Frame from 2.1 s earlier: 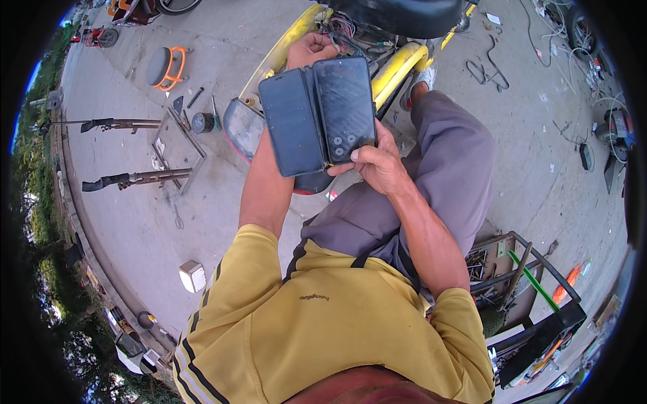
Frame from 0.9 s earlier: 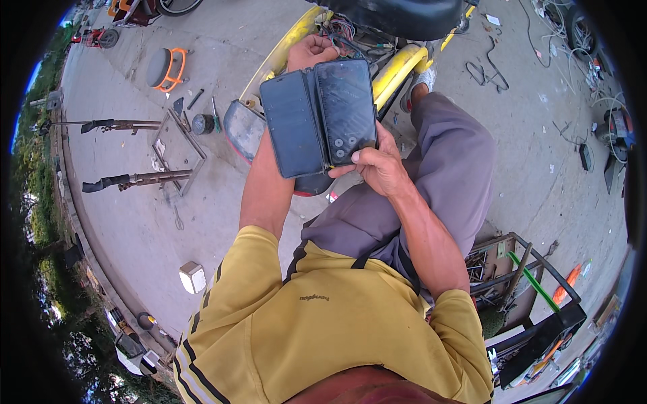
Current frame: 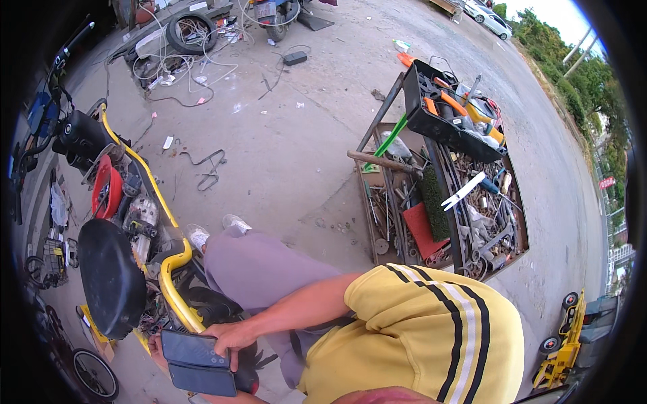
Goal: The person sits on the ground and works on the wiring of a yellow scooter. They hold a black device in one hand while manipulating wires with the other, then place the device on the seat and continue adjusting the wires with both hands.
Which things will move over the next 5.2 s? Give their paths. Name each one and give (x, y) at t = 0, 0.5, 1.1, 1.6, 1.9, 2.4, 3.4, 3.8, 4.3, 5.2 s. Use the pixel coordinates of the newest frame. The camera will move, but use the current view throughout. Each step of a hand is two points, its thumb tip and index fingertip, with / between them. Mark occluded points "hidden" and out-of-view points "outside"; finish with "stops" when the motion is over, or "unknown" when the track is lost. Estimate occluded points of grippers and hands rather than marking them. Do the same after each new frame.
smartphone in black flip case: (199, 364) (195, 360) (198, 366) (205, 359) (204, 358) (206, 358) (206, 357) (206, 356) (206, 359) (192, 349)
left hand: (154, 319)/(151, 319) (151, 310)/(149, 311) (158, 335)/(156, 336) (164, 323)/(162, 323) stops
right hand: (222, 357)/(193, 347) (218, 356)/(192, 345) (220, 359)/(198, 353) (224, 350)/(202, 344) (221, 348)/(198, 343) (224, 349)/(201, 343) (221, 348)/(202, 341) (222, 346)/(204, 342) (216, 354)/(204, 344) (205, 360)/(185, 344)

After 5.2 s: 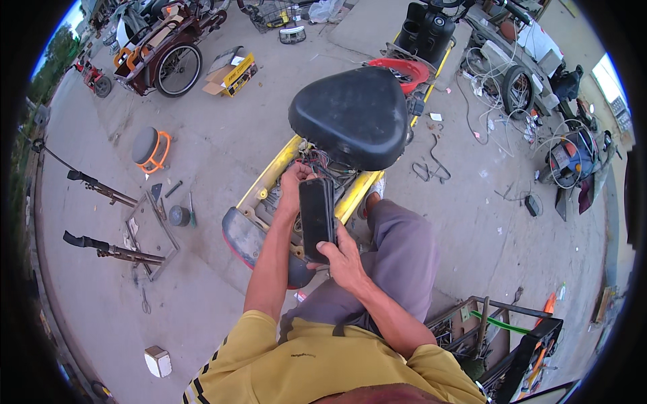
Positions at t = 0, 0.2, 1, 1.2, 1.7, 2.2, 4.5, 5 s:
smartphone in black flip case: (317, 220) (345, 144) (359, 117) stops
left hand: (316, 173)/(314, 171) (312, 175)/(311, 171) (316, 179)/(316, 174) (313, 181)/(314, 173) (309, 178)/(308, 169) (310, 172)/(307, 170) (312, 160)/(305, 163) (309, 159)/(302, 160)
right hand: (322, 243)/(323, 214) (363, 165)/(367, 131) (325, 181)/(325, 175) (320, 176)/(323, 175) (322, 177)/(323, 176) (313, 181)/(318, 176) (319, 176)/(321, 179) (320, 176)/(322, 180)

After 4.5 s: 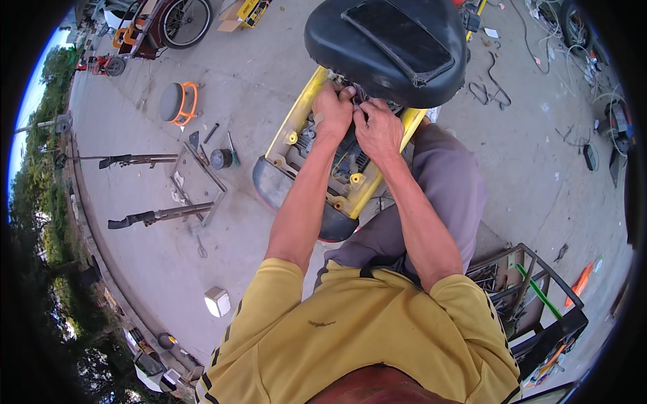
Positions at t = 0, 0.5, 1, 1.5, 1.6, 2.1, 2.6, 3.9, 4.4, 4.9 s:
left hand: (349, 89)/(341, 92) (345, 88)/(337, 89) (330, 100)/(326, 101) (348, 104)/(351, 106) (346, 105)/(348, 107) (355, 103)/(353, 100) (351, 97)/(347, 92) (349, 101)/(349, 99) stops
right hand: (358, 109)/(361, 112) (358, 110)/(362, 114) (360, 118)/(358, 113) (365, 109)/(361, 109) (367, 110)/(363, 111) (367, 109)/(368, 106) (370, 101)/(371, 100) (365, 106)/(366, 102) (368, 103)/(370, 99) (370, 100)/(371, 100)

